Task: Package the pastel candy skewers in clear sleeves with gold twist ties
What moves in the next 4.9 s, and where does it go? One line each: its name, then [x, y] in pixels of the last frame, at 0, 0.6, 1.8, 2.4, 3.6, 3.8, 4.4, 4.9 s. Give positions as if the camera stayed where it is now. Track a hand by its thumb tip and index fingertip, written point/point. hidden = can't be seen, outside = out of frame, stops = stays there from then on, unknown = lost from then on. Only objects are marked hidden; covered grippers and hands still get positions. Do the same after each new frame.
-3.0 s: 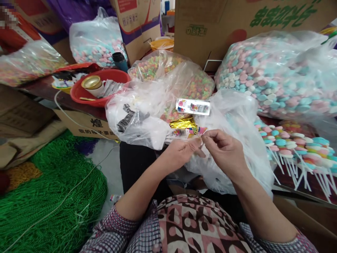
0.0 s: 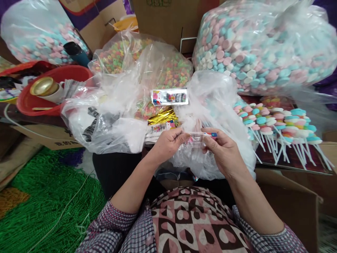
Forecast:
clear printed sleeve: [198, 136] [210, 140] [186, 124] [191, 131] [195, 130] [188, 137] [185, 130] [193, 123]
pastel candy skewer: hidden hidden [258, 116] [230, 136] [205, 138] [195, 143] [191, 136] [196, 128]
left hand: [191, 132]/[181, 143] [204, 135]/[199, 140] [177, 118]/[181, 131] [182, 123]/[182, 136] [174, 127]/[191, 116] [189, 124]/[191, 119] [202, 136]/[204, 139] [200, 137]/[199, 141]
right hand: [204, 135]/[203, 138] [226, 130]/[224, 151] [266, 137]/[263, 135] [256, 149]/[252, 146] [225, 153]/[221, 161] [211, 156]/[207, 159] [199, 155]/[197, 160] [204, 153]/[199, 153]

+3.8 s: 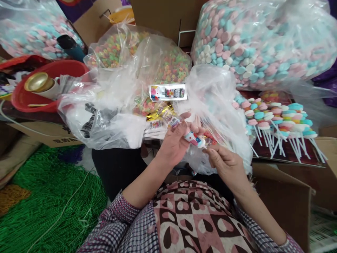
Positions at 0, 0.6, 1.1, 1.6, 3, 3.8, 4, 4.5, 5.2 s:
clear printed sleeve: [185, 132] [183, 125] [190, 118] [190, 117] [205, 133] [198, 129] [202, 130] [200, 130] [188, 117]
pastel candy skewer: [193, 138] [188, 131] [194, 124] [192, 121] [204, 137] [196, 133] [200, 135] [198, 135] [184, 123]
left hand: [186, 119]/[189, 114] [199, 130]/[202, 133] [197, 132]/[197, 136] [202, 139]/[196, 147] [205, 150]/[199, 163] [199, 144]/[192, 158] [204, 146]/[197, 159] [203, 148]/[202, 152] [181, 135]/[184, 143]
right hand: [209, 150]/[205, 154] [196, 149]/[195, 154] [201, 148]/[197, 148] [199, 145]/[192, 135] unknown

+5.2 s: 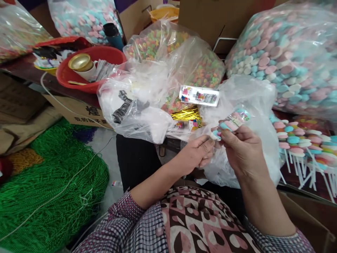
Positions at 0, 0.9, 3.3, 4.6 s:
clear printed sleeve: [230, 124] [181, 105] [195, 113] [200, 114]
pastel candy skewer: [224, 129] [181, 109] [193, 117] [198, 117]
left hand: [220, 140]/[216, 149] [183, 118]/[184, 126] [190, 122]/[188, 133] [194, 124]/[191, 134]
right hand: [220, 131]/[221, 125] [190, 114]/[189, 119] [195, 129]/[192, 130] [196, 127]/[194, 131]

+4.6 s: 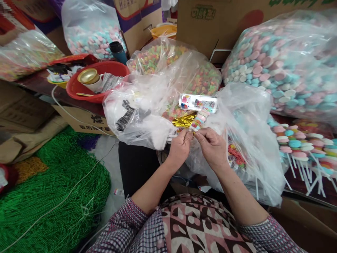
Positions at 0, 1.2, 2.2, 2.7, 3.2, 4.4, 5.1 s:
clear printed sleeve: [199, 120] [189, 133] hidden hidden hidden hidden hidden
pastel candy skewer: [197, 123] [191, 134] hidden hidden hidden hidden hidden
clear printed sleeve: hidden hidden hidden [191, 119] [200, 124] [205, 130] [221, 147]
loose white stick: [256, 188] [256, 188] [256, 188] [256, 188] hidden [258, 153] hidden
left hand: [194, 130]/[191, 139] [194, 130]/[197, 155] [190, 129]/[187, 128] [190, 119]/[189, 122] [202, 124]/[195, 120] [208, 125]/[199, 136] [224, 147]/[215, 154]
right hand: [196, 133]/[194, 137] [203, 131]/[200, 133] unknown

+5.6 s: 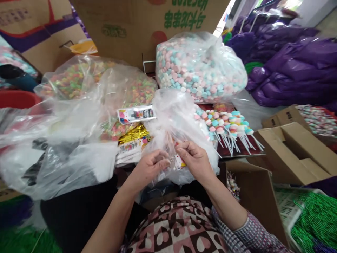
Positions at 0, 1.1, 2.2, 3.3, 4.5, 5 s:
clear printed sleeve: [174, 156] [182, 149] [172, 142] [174, 152] [171, 150] [168, 150]
pastel candy skewer: hidden hidden [211, 123] [197, 158] [173, 136] [178, 136]
left hand: [170, 158]/[167, 163] [175, 150]/[177, 151] [166, 144]/[166, 143] [164, 151]/[169, 150] [167, 153]/[173, 150] [162, 148]/[164, 147]
right hand: [175, 149]/[175, 150] [210, 133]/[207, 136] [222, 137]/[221, 139] [222, 162]/[219, 164] [188, 151]/[185, 151] [189, 152]/[185, 152]

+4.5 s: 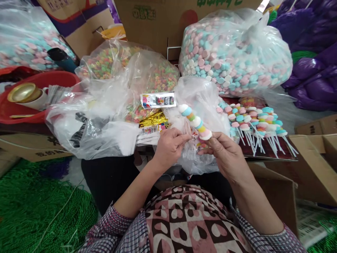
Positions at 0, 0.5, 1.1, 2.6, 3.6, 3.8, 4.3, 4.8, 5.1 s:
clear printed sleeve: [190, 136] [187, 135] [174, 139] [170, 131] [158, 104] [151, 100] [159, 113] [155, 120] [152, 122]
pastel candy skewer: [195, 122] [200, 122] [205, 141] [193, 134] [177, 136] [172, 138] [173, 133] [173, 139] [171, 141]
left hand: [185, 138]/[191, 137] [181, 133]/[182, 132] [178, 132]/[177, 131] [146, 122]/[180, 120] [170, 126]/[177, 119] [145, 119]/[167, 106] [168, 125]/[173, 121] [154, 125]/[165, 115] [164, 123]/[166, 120]
right hand: [209, 139]/[204, 138] [209, 139]/[205, 139] [230, 150]/[226, 154] [208, 146]/[205, 146] [186, 150]/[183, 156] [185, 151]/[183, 159] [183, 148]/[183, 152] [187, 149]/[184, 153] [185, 151]/[182, 156]

